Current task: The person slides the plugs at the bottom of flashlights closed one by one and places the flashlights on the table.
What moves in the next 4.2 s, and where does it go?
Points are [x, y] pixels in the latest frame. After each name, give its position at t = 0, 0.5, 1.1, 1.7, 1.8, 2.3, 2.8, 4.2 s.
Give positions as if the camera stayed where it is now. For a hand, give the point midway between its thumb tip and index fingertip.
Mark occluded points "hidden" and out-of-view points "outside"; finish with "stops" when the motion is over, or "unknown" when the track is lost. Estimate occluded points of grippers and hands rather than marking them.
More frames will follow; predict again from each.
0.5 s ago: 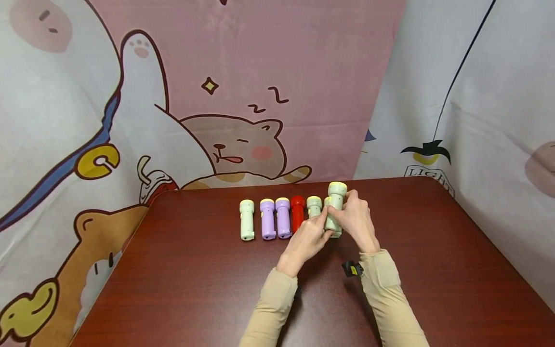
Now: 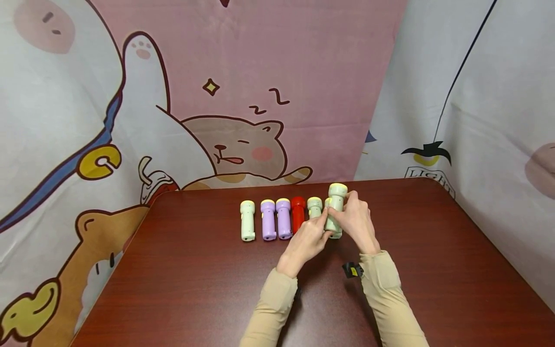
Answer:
pale green flashlight: [335, 207] [335, 207] [335, 207] [335, 207] [335, 207] [334, 207] [335, 208] [346, 205]

